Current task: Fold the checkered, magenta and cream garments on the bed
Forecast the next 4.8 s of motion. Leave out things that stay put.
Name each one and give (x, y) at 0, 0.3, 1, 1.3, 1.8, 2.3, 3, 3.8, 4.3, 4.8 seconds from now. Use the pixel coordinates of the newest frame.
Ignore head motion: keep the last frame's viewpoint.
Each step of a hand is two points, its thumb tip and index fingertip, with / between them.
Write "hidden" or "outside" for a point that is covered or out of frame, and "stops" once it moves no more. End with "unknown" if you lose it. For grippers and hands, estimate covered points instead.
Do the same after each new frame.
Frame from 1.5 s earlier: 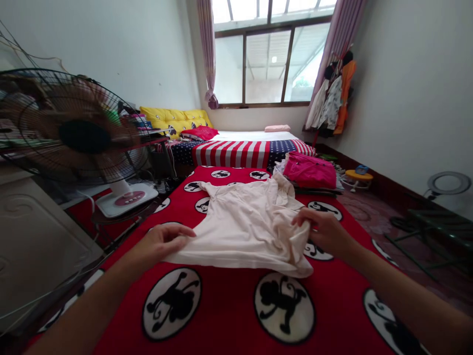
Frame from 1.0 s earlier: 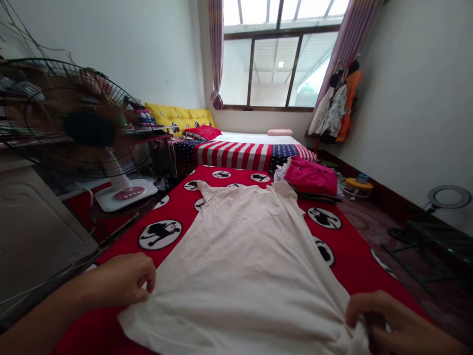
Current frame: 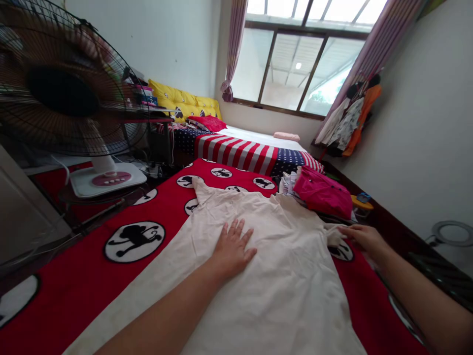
cream T-shirt: (262, 261) (261, 261) (247, 248) (248, 251) (250, 257) (245, 255) (246, 251) (256, 249) (249, 249) (260, 252)
right hand: (338, 226)/(346, 236) (329, 226)/(330, 218) (255, 223)/(256, 214) (261, 220)/(261, 213) (259, 217)/(267, 206) (262, 217)/(259, 210) (266, 213)/(267, 207) (279, 206)/(278, 207) (263, 211)/(265, 203) (296, 226)/(306, 219)

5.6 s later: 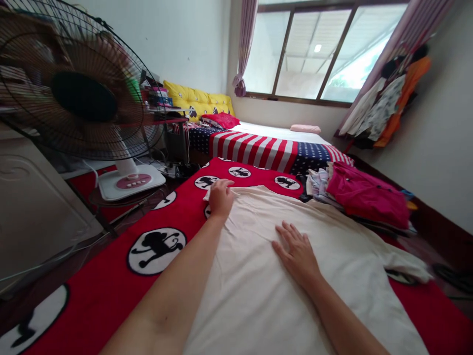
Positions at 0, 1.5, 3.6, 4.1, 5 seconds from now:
cream T-shirt: (270, 261) (265, 260) (296, 314) (296, 297) (301, 275)
left hand: (228, 190)/(233, 183) (236, 179)/(233, 174) outside outside/(127, 348) (207, 273)/(203, 248)

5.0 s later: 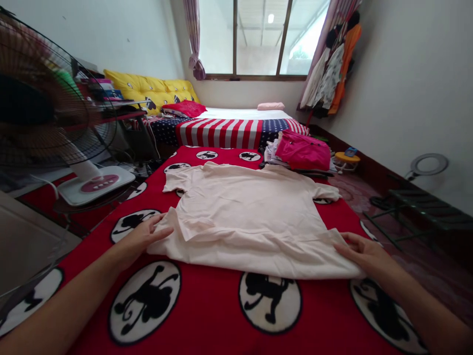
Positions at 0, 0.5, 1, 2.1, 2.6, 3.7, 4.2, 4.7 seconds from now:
cream T-shirt: (250, 212) (248, 214) (248, 210) (257, 204) (248, 207) (244, 210) stops
left hand: (178, 226)/(177, 216) (174, 234)/(171, 210) (180, 230)/(182, 208) (222, 243)/(217, 243) (210, 237)/(207, 239) (232, 247)/(236, 237) (242, 263)/(249, 240) (248, 269)/(253, 264)
right hand: (332, 242)/(329, 239) (303, 235)/(299, 228) (256, 239)/(257, 238) (235, 220)/(230, 221) (215, 230)/(215, 233) (296, 240)/(294, 235) (304, 227)/(303, 222) (343, 254)/(345, 257)

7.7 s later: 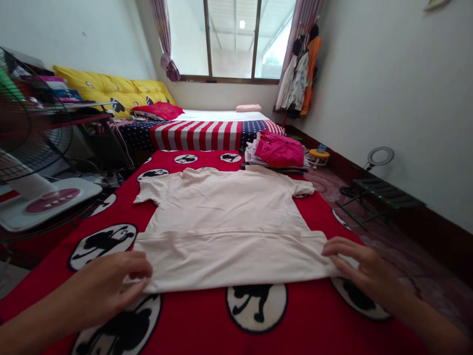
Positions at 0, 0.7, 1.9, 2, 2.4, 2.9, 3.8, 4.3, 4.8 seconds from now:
cream T-shirt: (228, 217) (229, 215) (227, 216) (226, 215) (224, 216) (225, 215) (233, 215) (235, 212) (238, 211)
left hand: (151, 275)/(148, 285) (229, 245)/(237, 244) (228, 233)/(221, 235) (227, 233)/(222, 231) (257, 294)/(252, 277) (248, 272)/(252, 274) (202, 232)/(202, 229) (176, 211)/(178, 205) (159, 181)/(155, 178)
right hand: (330, 257)/(323, 259) (312, 229)/(312, 228) (318, 229)/(317, 217) (316, 229)/(320, 216) (331, 268)/(332, 263) (324, 255)/(323, 243) (259, 248)/(257, 248) (228, 255)/(220, 247) (217, 252)/(209, 246)

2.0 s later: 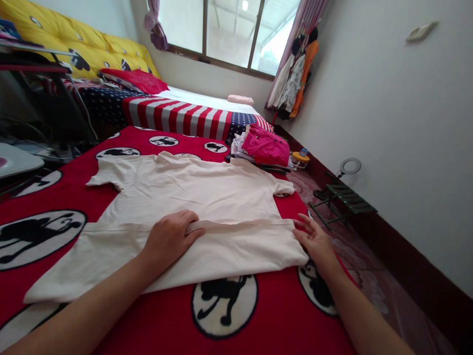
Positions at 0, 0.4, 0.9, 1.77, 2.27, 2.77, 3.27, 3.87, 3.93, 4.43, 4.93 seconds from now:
cream T-shirt: (203, 207) (200, 208) (201, 208) (210, 208) (213, 205) (217, 204) (230, 208) (222, 212) (221, 212) (218, 213) (232, 216)
left hand: (202, 227)/(196, 224) (227, 295)/(223, 275) (220, 271)/(224, 272) (172, 224)/(173, 221) (142, 199)/(145, 192) (125, 160)/(120, 156) (154, 196)/(154, 179) (116, 239)/(97, 248) (113, 235)/(93, 247) (122, 238)/(111, 244) (169, 278)/(182, 271)
right hand: (293, 228)/(297, 215) (301, 266)/(303, 260) (296, 253)/(297, 241) (235, 245)/(233, 244) (200, 252)/(192, 242) (188, 248)/(179, 240) (194, 239)/(189, 229) (209, 183)/(217, 190) (208, 182)/(214, 187) (197, 182)/(204, 179) unknown

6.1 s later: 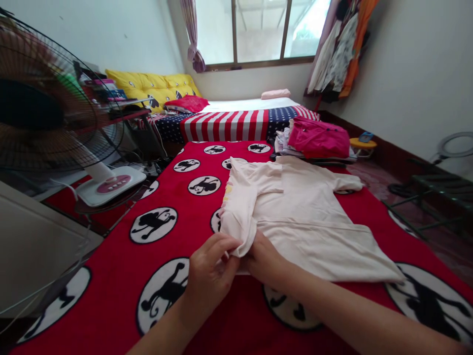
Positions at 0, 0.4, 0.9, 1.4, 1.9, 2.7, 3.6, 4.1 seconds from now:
cream T-shirt: (296, 209) (293, 207) (292, 209) (294, 204) (292, 209) (281, 208) (289, 210) (294, 216)
left hand: (235, 251)/(243, 248) (245, 275)/(244, 268) (219, 274)/(222, 280) (253, 209)/(248, 191) (256, 211)/(252, 194) stops

